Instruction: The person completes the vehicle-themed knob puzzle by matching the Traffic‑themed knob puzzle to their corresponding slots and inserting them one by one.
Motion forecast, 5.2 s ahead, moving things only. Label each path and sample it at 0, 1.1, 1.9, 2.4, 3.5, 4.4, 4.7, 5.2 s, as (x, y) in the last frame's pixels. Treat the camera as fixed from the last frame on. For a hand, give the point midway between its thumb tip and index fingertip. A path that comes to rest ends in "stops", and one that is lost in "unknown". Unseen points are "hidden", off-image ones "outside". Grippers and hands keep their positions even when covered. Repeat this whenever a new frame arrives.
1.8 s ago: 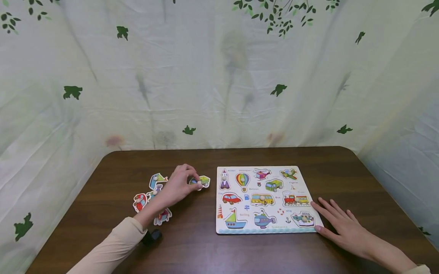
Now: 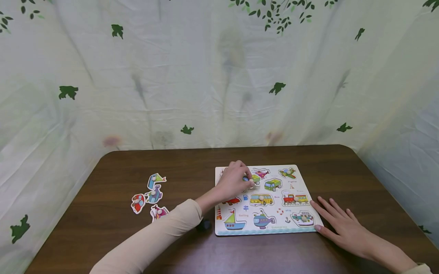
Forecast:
green truck puzzle piece: (251, 180) (274, 184) stops
left hand: (247, 183) (268, 184) (268, 186) (268, 187) (250, 180) (222, 188) (203, 187) (177, 196)

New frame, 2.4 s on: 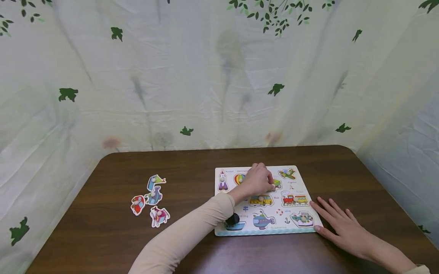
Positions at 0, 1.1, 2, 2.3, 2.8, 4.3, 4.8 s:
left hand: (267, 187) (250, 180) (222, 189) (203, 188) (176, 198) (154, 217) (157, 214)

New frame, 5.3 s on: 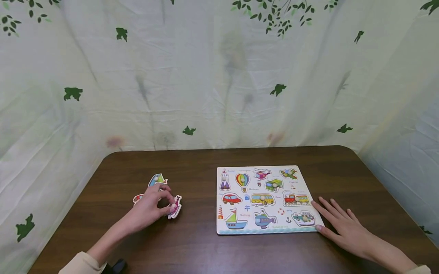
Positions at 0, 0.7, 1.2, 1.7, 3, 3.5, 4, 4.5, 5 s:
pink helicopter puzzle piece: (174, 207) (188, 194) (200, 185) (215, 179) (248, 171) (257, 173) (262, 175) stops
left hand: (168, 207) (182, 194) (195, 185) (210, 179) (243, 171) (252, 172) (257, 173) stops

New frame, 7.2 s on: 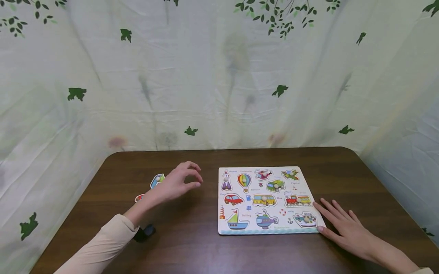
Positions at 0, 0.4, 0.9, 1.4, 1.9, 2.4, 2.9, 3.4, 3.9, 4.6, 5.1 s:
blue submarine puzzle piece: (158, 194) (158, 194) (158, 194) (158, 194) (162, 194) (176, 193) (196, 193) (221, 199) (240, 203) (261, 211) (266, 221)
left hand: (195, 184) (173, 189) (151, 194) (151, 194) (155, 193) (170, 192) (189, 191) (213, 197) (234, 200) (254, 208) (259, 216)

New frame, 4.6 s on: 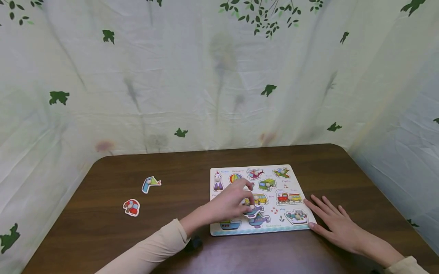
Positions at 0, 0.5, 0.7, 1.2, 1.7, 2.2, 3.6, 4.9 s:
blue submarine puzzle piece: (253, 211) (259, 220) stops
left hand: (246, 208) (251, 215) (253, 216) (253, 218) (245, 211) (220, 204) (119, 204) (128, 206)

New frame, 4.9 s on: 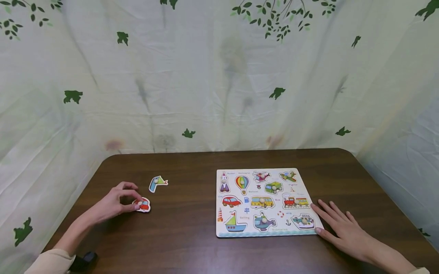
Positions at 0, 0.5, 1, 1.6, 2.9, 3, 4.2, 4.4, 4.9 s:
red car puzzle piece: (141, 205) (157, 201) (176, 201) (194, 199) (231, 201) stops
left hand: (135, 205) (151, 202) (168, 203) (186, 199) (222, 202) (223, 202) (209, 197) (200, 195) (171, 188)

